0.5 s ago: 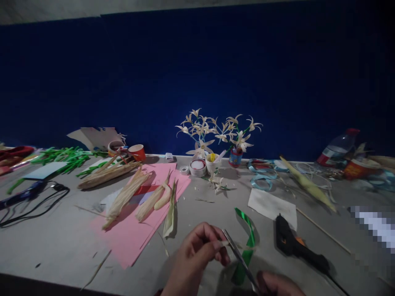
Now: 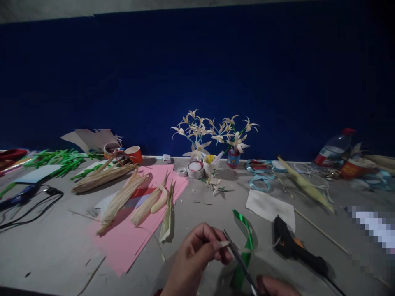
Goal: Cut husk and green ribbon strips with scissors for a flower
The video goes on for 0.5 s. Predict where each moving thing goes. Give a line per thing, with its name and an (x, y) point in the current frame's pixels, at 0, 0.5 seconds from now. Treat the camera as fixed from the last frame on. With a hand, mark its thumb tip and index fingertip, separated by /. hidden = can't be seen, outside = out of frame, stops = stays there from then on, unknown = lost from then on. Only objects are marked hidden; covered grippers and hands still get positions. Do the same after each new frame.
left hand: (224, 241)/(216, 249) (233, 250)/(226, 252)

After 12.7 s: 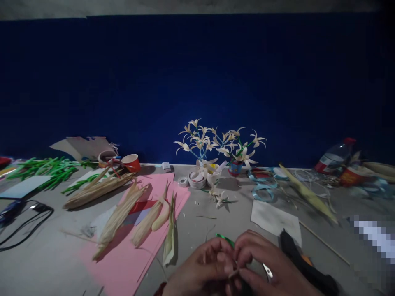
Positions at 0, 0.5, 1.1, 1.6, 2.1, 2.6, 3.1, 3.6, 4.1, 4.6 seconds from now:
small pale corn husk strip: (233, 271) (238, 257) (244, 253) (245, 252) (245, 254) (249, 252) (252, 250) hidden hidden hidden
left hand: (232, 265)/(231, 258) (233, 256)/(231, 263) (218, 244)/(224, 248) (224, 247)/(232, 250) (225, 244)/(231, 254) (227, 243)/(234, 254) (236, 249)/(245, 259) (229, 250)/(238, 259) (227, 251)/(234, 260) (225, 249)/(231, 261)
right hand: (243, 269)/(244, 279) (243, 256)/(245, 264) (254, 255)/(258, 267) (253, 251)/(257, 265) (254, 251)/(256, 266) (253, 247)/(255, 260) (253, 250)/(252, 260) (261, 245)/(257, 247) (259, 240)/(257, 246) (257, 243)/(257, 248)

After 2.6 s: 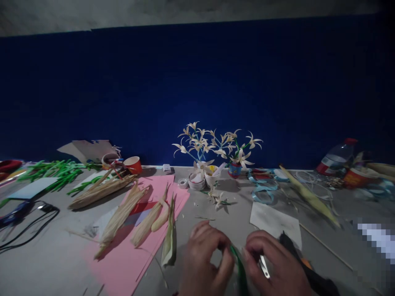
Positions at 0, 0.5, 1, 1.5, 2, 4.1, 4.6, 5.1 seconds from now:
small pale corn husk strip: (243, 252) (247, 250) hidden hidden hidden (237, 269) (236, 260) (237, 256)
left hand: (223, 243)/(229, 255) (231, 249)/(240, 259) (225, 250)/(232, 259) (222, 251)/(228, 260) (220, 249)/(226, 261) (232, 265)/(228, 266) (234, 258)/(228, 262) (230, 254)/(225, 256)
right hand: (248, 247)/(250, 261) (248, 251)/(246, 260) (256, 246)/(252, 247) (253, 241)/(252, 247) (252, 243)/(251, 249) (232, 259)/(241, 268) unknown

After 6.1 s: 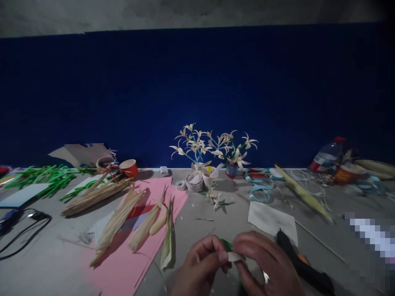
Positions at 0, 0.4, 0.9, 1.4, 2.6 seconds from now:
left hand: (227, 254)/(221, 262) (222, 258)/(230, 257) (220, 253)/(226, 249) (220, 253)/(227, 251) (213, 248)/(222, 255)
right hand: (245, 259)/(234, 253) (241, 253)/(235, 261) (243, 253)/(243, 266) (245, 250)/(245, 262) (253, 241)/(253, 246)

